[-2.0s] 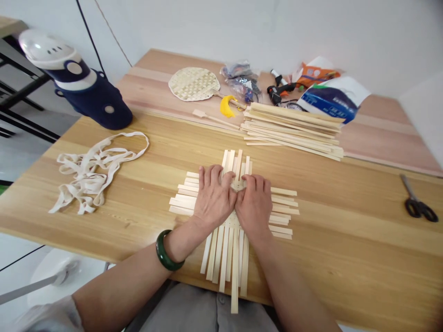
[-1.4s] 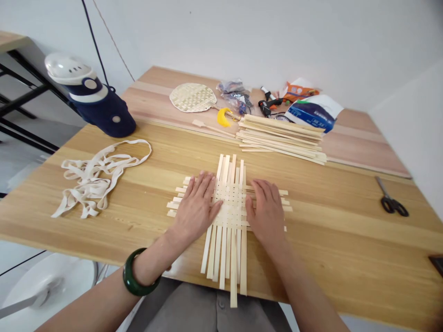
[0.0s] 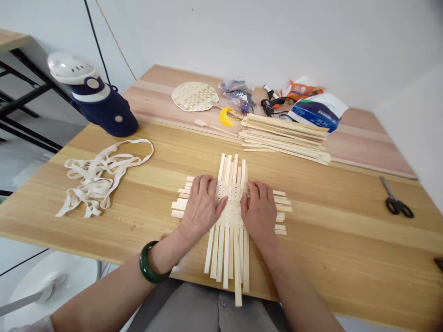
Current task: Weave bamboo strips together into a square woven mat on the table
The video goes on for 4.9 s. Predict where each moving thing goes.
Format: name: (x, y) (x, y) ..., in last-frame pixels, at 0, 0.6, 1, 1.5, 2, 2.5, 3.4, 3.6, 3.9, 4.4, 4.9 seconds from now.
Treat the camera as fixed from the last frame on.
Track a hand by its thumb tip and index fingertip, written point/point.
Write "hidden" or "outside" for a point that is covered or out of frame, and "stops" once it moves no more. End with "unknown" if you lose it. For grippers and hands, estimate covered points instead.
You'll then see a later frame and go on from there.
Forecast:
left hand: (225, 196)/(220, 181) (225, 196)/(224, 181) (225, 196)/(223, 182) (233, 196)/(224, 182) (236, 197)/(223, 182) (236, 195)/(225, 184) (240, 212)/(240, 193) (237, 211)/(233, 189) (231, 207)/(226, 186) (236, 202)/(233, 184) (236, 199)/(233, 183)

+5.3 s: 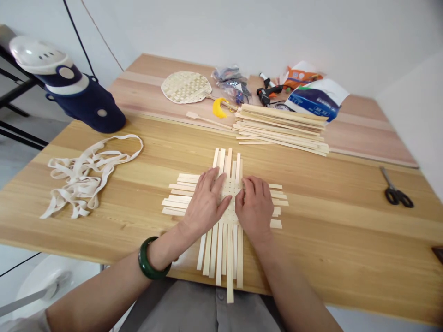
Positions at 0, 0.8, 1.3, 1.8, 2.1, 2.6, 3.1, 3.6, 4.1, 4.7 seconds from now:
woven bamboo strip mat: (224, 201) (225, 200) (225, 201) (225, 202) (224, 202) (224, 202) (225, 203) (231, 195) (228, 201) (232, 213)
left hand: (229, 194)/(227, 175) (221, 190)/(217, 173) (224, 188)/(220, 177) (226, 187)/(217, 180) (227, 187)/(218, 181) (214, 182)/(215, 168) (202, 188)/(205, 181) (204, 191)/(197, 195) (210, 183)/(200, 191) (205, 192)/(203, 194)
right hand: (244, 191)/(241, 181) (241, 189)/(241, 178) (241, 189)/(239, 180) (240, 188)/(238, 181) (240, 189)/(237, 183) (245, 190)/(239, 180) (244, 235)/(253, 250) (267, 210)/(265, 213) (267, 188)/(261, 177) (257, 183)/(259, 189)

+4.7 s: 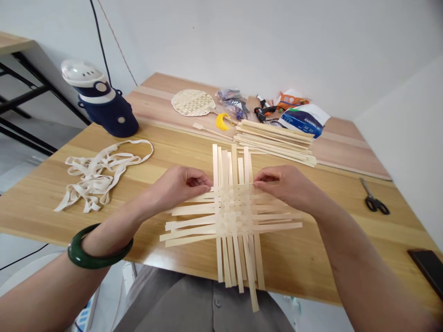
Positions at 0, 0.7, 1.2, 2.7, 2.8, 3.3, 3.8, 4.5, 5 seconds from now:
woven bamboo strip mat: (234, 210) (233, 215) (227, 201) stops
left hand: (213, 189)/(210, 192) (214, 193)/(208, 200) (207, 172)/(207, 176) (233, 196)/(231, 186) (233, 197)/(231, 186) (233, 197)/(230, 182) (234, 196)/(232, 182) stops
right hand: (256, 183)/(257, 189) (254, 185)/(258, 193) (253, 178)/(248, 177) (241, 191)/(234, 186) (242, 191)/(233, 186) (243, 190)/(238, 183) (243, 191)/(237, 181) (241, 185)/(238, 184) (244, 186)/(240, 183)

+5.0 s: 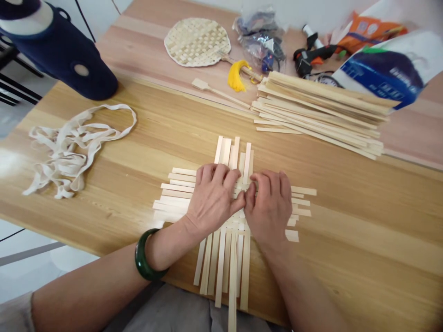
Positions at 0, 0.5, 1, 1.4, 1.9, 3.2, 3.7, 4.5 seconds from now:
left hand: (242, 191)/(238, 177) (230, 186)/(234, 174) (215, 193)/(222, 173) (220, 194)/(220, 173) (224, 191)/(221, 173) (231, 191)/(221, 176) (230, 191)/(222, 176) (246, 200)/(244, 182)
right hand: (256, 185)/(250, 179) (260, 188)/(251, 178) (260, 189)/(250, 177) (254, 187)/(249, 179) (245, 189)/(241, 176) (245, 185)/(235, 181) (245, 185)/(234, 181) (259, 193)/(249, 181)

